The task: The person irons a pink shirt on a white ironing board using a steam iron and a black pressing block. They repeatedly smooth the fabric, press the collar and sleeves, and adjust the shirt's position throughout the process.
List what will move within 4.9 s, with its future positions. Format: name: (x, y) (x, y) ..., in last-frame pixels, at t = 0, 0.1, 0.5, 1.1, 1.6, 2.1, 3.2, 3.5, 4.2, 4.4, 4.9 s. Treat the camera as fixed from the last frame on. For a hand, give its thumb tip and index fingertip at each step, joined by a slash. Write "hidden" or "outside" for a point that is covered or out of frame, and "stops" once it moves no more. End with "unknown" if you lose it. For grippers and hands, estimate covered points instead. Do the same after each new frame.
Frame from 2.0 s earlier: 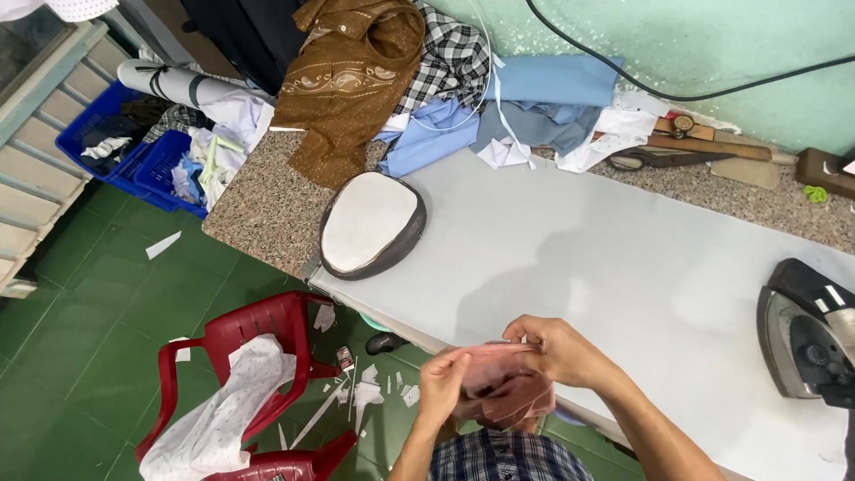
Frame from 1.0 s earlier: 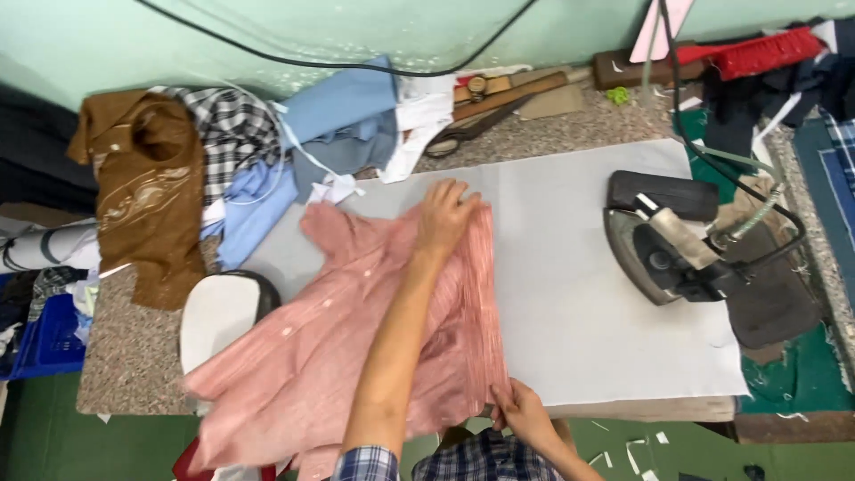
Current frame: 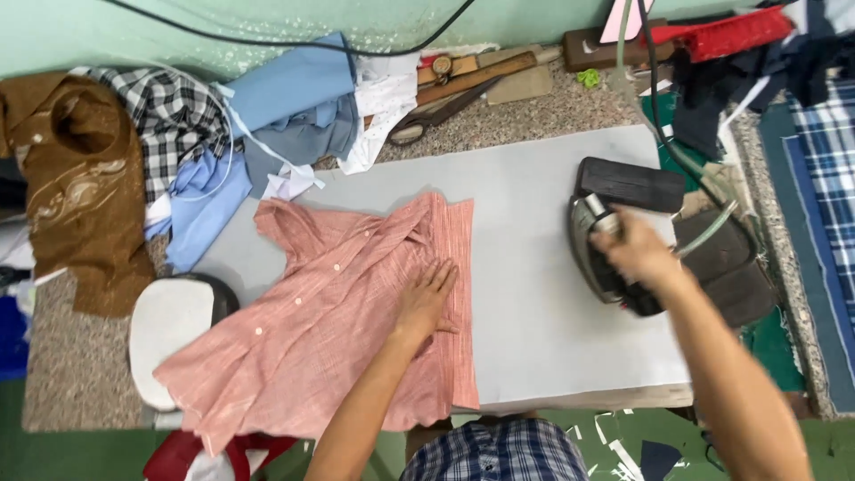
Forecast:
pink shirt: (341, 321) (340, 316) (350, 319) (351, 310) (341, 308) (337, 313) (333, 316) (337, 315) (338, 303) (340, 311) (330, 308)
steam iron: (615, 257) (585, 273) (481, 306) (473, 231) (472, 211) (478, 264) (478, 307) (475, 282) (476, 226) (479, 258) (479, 360)
left hand: (457, 333)/(456, 270) (449, 325)/(457, 271) (443, 300)/(451, 227) (444, 299)/(443, 228) (445, 300)/(443, 225) (441, 299)/(442, 225) (446, 303)/(444, 225) (444, 296)/(444, 225) (441, 282)/(441, 222) (439, 298)/(443, 223) (444, 300)/(443, 224)
right hand: (591, 239)/(609, 217) (566, 248)/(588, 227) (465, 282)/(489, 282) (462, 206)/(485, 215) (457, 179)/(479, 184) (466, 233)/(486, 239) (464, 279)/(488, 292) (464, 252)/(490, 265) (468, 195)/(490, 202) (470, 225)/(493, 233) (467, 339)/(487, 352)

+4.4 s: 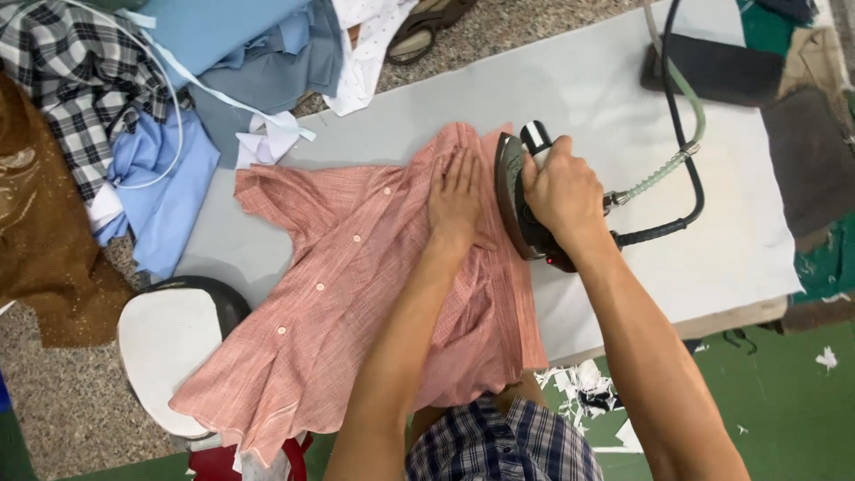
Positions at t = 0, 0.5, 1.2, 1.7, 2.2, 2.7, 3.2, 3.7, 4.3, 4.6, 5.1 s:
pink shirt: (371, 287) (358, 286) (359, 283) (362, 290) (358, 306) (361, 301) (375, 292) (382, 295) stops
steam iron: (534, 198) (564, 326) (561, 339) (561, 338) (564, 358) (569, 367) (667, 278) (794, 214) (740, 237) (726, 235) (706, 151)
black pressing block: (712, 71) (712, 71) (712, 71) (712, 71) (712, 71) (712, 71) (712, 71) (686, 80) (549, 307) (525, 164) (595, 81)
left hand: (489, 252)/(479, 161) (495, 254)/(478, 161) (486, 249)/(476, 159) (471, 217)/(478, 160) (484, 249)/(481, 168) (494, 257)/(481, 181) (513, 197)/(501, 158) (673, 114)/(688, 56) (575, 322)/(548, 304) (563, 182)/(532, 157) (616, 227)/(600, 212)
right hand: (527, 159)/(555, 164) (548, 302)/(572, 312) (545, 317)/(569, 330) (545, 318)/(569, 330) (549, 323)/(573, 331) (551, 327)/(570, 334) (634, 242)/(653, 246) (807, 249)/(801, 217) (721, 213)/(721, 196) (703, 215)/(710, 194) (685, 120)/(701, 104)

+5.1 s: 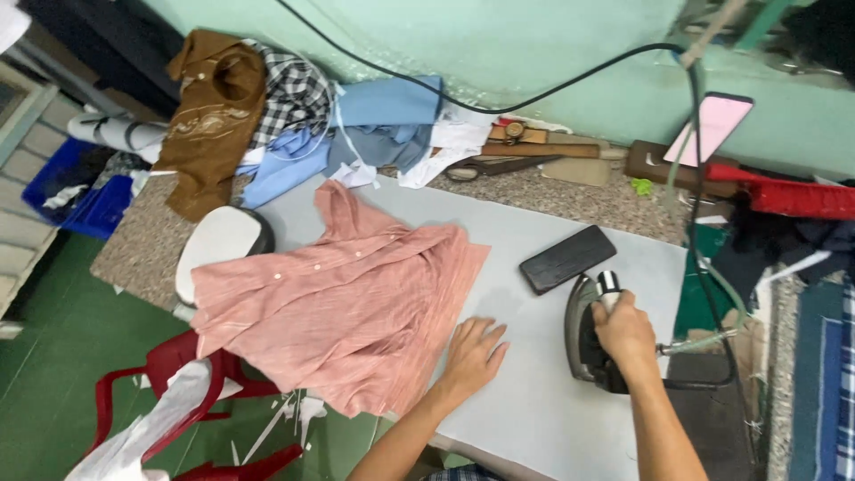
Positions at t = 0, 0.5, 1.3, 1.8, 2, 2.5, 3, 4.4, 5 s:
pink shirt: (350, 297) (339, 306) (336, 294) (337, 294) (335, 295) (342, 362) (377, 359) (206, 331) (338, 269)
left hand: (505, 340)/(503, 325) (418, 381)/(401, 358) (381, 344)/(395, 333) (422, 337)/(446, 348) (419, 342)/(424, 343) (309, 274)/(324, 272) (311, 282)/(327, 270) (20, 274)/(25, 272) (456, 228)/(462, 224)
right hand: (597, 307)/(620, 307) (448, 333)/(462, 323) (402, 362)/(424, 367) (397, 375)/(410, 378) (409, 376)/(411, 366) (425, 391)/(423, 369) (516, 383)/(506, 350) (127, 347)/(153, 349) (417, 367)/(418, 359)

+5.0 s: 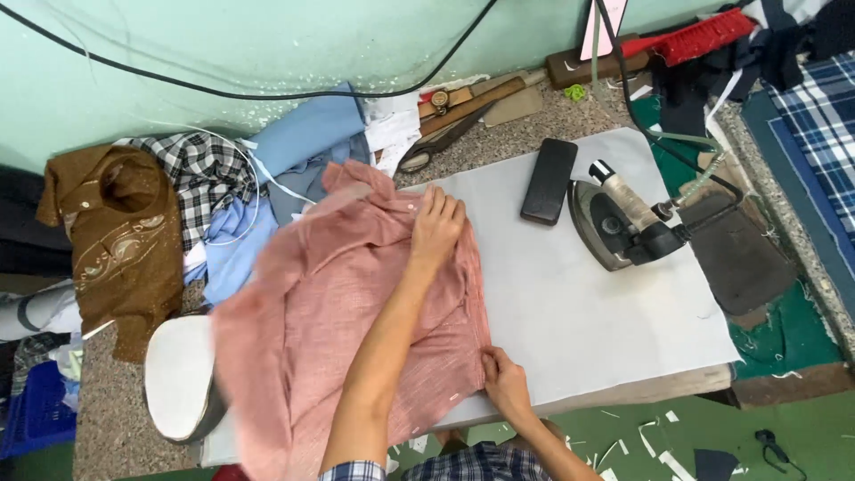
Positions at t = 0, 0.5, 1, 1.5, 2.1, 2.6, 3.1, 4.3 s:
pink shirt: (354, 314) (371, 306) (373, 303) (378, 297) (375, 299) (375, 312) (377, 319) (367, 302)
steam iron: (621, 220) (621, 220) (621, 220) (621, 220) (621, 220) (621, 220) (619, 221) (526, 383)
left hand: (453, 208)/(457, 201) (483, 357)/(481, 302) (496, 352)/(488, 291) (500, 348)/(490, 289) (502, 354)/(491, 294) (503, 362)/(490, 293) (500, 358)/(488, 292) (484, 319)/(489, 292)
right hand: (486, 357)/(480, 350) (503, 366)/(506, 354) (490, 390)/(498, 360) (507, 388)/(500, 375) (451, 212)/(451, 215) (469, 229)/(469, 213) (617, 264)/(655, 219) (506, 370)/(532, 363)

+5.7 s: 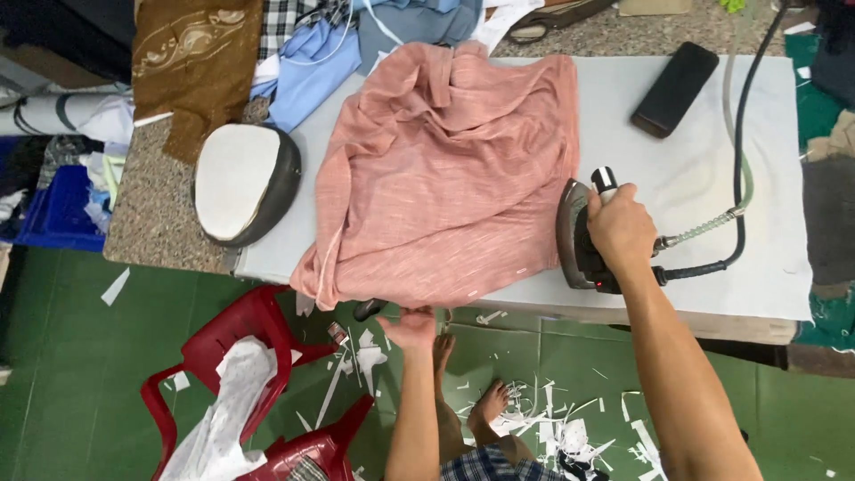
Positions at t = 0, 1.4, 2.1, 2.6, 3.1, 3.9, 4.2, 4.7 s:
pink shirt: (441, 180) (437, 197) (447, 189) (449, 187) (456, 171) (443, 163) stops
steam iron: (592, 234) (591, 214) (591, 192) (590, 190) (585, 195) (593, 177) (593, 167) (587, 213)
black pressing block: (675, 90) (675, 90) (675, 90) (675, 90) (675, 90) (675, 86) (638, 66) (480, 209)
left hand: (374, 317)/(401, 305) (578, 134)/(580, 129) (415, 209)/(390, 185) (457, 184)/(449, 181) (584, 103)/(588, 101) (695, 111)/(684, 55) (672, 52)/(634, 53) (469, 216)/(487, 191)
right hand: (593, 194)/(619, 204) (579, 195)/(599, 219) (591, 155)/(611, 175) (590, 152)/(609, 172) (589, 159)/(608, 176) (585, 153)/(604, 174) (589, 138)/(609, 157) (589, 173)/(604, 187)

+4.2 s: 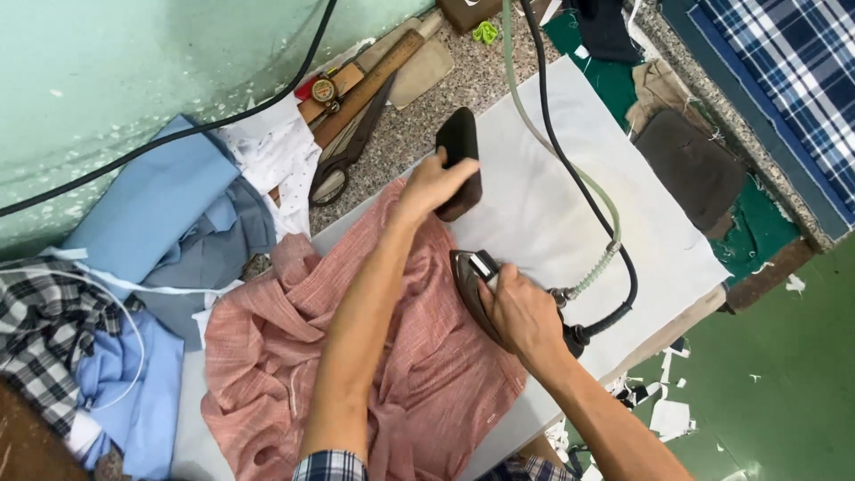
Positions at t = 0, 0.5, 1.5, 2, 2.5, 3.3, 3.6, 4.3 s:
steam iron: (497, 299) (526, 342) (533, 361) (517, 333) (536, 368) (532, 363) (526, 353) (584, 282)
black pressing block: (458, 163) (432, 412) (484, 439) (501, 439) (498, 424) (499, 426) (504, 455) (502, 356)
left hand: (489, 167)/(447, 153) (434, 454)/(426, 401) (466, 447)/(506, 427) (515, 458)/(508, 418) (506, 437)/(489, 402) (503, 439)/(487, 405) (499, 466)/(514, 435) (535, 362)/(496, 335)
right hand: (477, 287)/(505, 286) (503, 322)/(523, 318) (511, 342)/(539, 336) (496, 308)/(525, 301) (518, 345)/(543, 337) (509, 343)/(539, 336) (502, 327)/(532, 323) (562, 266)/(584, 261)

